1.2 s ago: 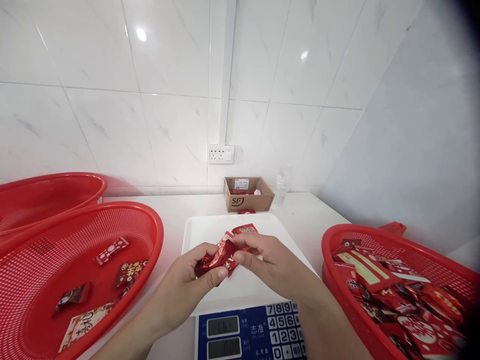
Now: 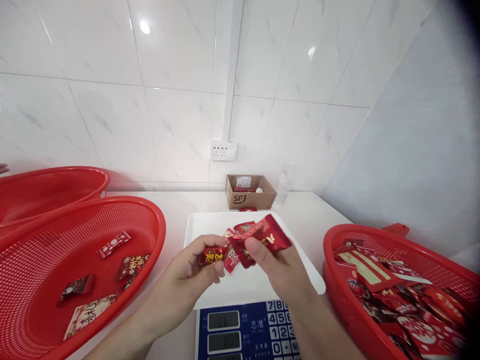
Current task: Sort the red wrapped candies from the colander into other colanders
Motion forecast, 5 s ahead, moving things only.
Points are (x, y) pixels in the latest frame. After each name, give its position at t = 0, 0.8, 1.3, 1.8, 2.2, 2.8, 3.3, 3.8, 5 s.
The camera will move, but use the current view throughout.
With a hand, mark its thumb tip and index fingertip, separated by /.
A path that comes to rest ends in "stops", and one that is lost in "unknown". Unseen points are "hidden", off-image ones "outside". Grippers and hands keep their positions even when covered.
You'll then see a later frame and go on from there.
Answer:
dark red candy packet: (264, 236) (272, 238) (265, 248) (273, 246) (273, 248) (265, 253) stops
red candy with yellow characters: (215, 255) (216, 253) (223, 256) (230, 262) (229, 262) (227, 256) (228, 259) (225, 262) (221, 254)
left hand: (227, 257)/(230, 249) (221, 255)/(218, 243) (226, 258)/(222, 246) (227, 259)/(222, 270) (220, 261)/(211, 280) (222, 262)/(220, 276) (226, 266)/(221, 282) (227, 269)/(220, 294) (226, 262)/(224, 280)
right hand: (246, 236)/(247, 260) (250, 235)/(248, 239) (232, 246)/(239, 256) (240, 247)/(246, 256) (238, 247)/(244, 256) (228, 256)/(231, 267) (229, 259)/(238, 263) (228, 255)/(230, 264) (230, 249)/(233, 251)

